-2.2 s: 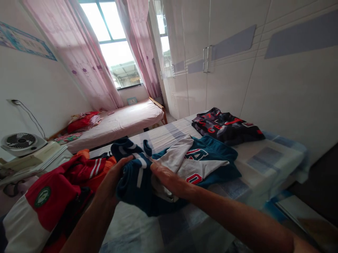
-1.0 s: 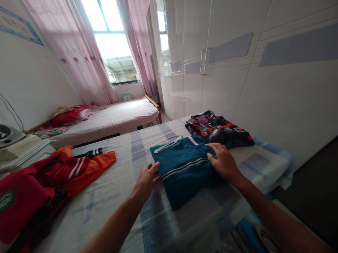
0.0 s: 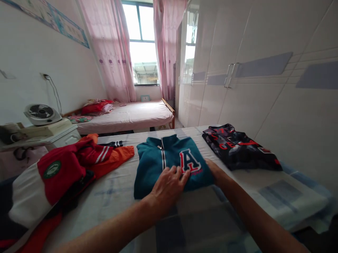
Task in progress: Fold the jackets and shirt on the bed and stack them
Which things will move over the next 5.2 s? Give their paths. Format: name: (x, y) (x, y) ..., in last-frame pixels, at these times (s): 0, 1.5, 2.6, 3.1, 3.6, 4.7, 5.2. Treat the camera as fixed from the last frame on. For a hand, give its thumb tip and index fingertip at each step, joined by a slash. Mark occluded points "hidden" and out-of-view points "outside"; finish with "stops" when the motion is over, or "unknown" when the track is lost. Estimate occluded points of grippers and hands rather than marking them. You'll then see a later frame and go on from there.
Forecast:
teal zip jacket with letter A: (170, 164) (167, 177) (169, 186) (224, 106) (232, 145) (207, 145) (207, 145)
red, white and black jacket: (50, 179) (50, 179) (50, 179) (50, 179) (50, 179) (50, 179) (29, 183)
left hand: (182, 185)/(192, 174) (144, 180)/(142, 179) (143, 186)/(145, 186) (144, 185)/(150, 182) (144, 185)/(150, 183) (83, 196)/(86, 181) (20, 205)/(27, 195)
right hand: (195, 159)/(191, 157) (208, 165)/(209, 162) (191, 176)/(192, 170) (236, 102)/(235, 100) (248, 153)/(256, 145) unknown

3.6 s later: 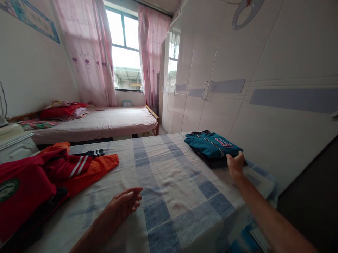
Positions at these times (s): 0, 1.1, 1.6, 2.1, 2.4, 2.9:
teal zip jacket with letter A: (213, 145) (195, 147) stops
red, white and black jacket: (29, 184) (29, 184) outside (52, 174) (90, 202) (118, 214)
left hand: (135, 193)/(141, 190) (63, 215)/(65, 197) outside (96, 125)/(105, 132) (167, 171)/(176, 171) (58, 223)/(62, 201)

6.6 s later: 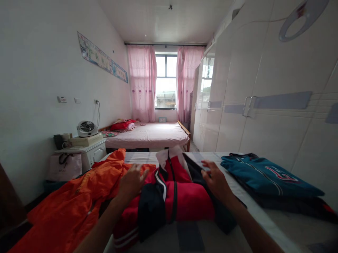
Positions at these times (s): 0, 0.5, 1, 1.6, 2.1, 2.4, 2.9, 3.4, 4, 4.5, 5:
red, white and black jacket: (174, 197) (175, 195) (172, 186) (176, 225) (177, 218) (177, 218) (183, 199) (179, 176) (186, 186) (185, 192) (183, 191)
orange jacket: (77, 200) (77, 200) (77, 200) (77, 200) (97, 186) (102, 181) (102, 177) stops
left hand: (150, 160)/(147, 159) (135, 232)/(133, 214) (123, 185)/(129, 180) (136, 184)/(137, 177) (137, 171)/(137, 172) (137, 158)/(136, 154) (169, 174)/(168, 176) (147, 137)/(150, 136) (161, 224)/(159, 200) (143, 236)/(153, 223) (135, 218)/(135, 199)
right hand: (204, 169)/(201, 162) (208, 219)/(205, 205) (218, 176)/(211, 178) (217, 190)/(215, 189) (213, 193)/(211, 186) (211, 185)/(212, 182) unknown

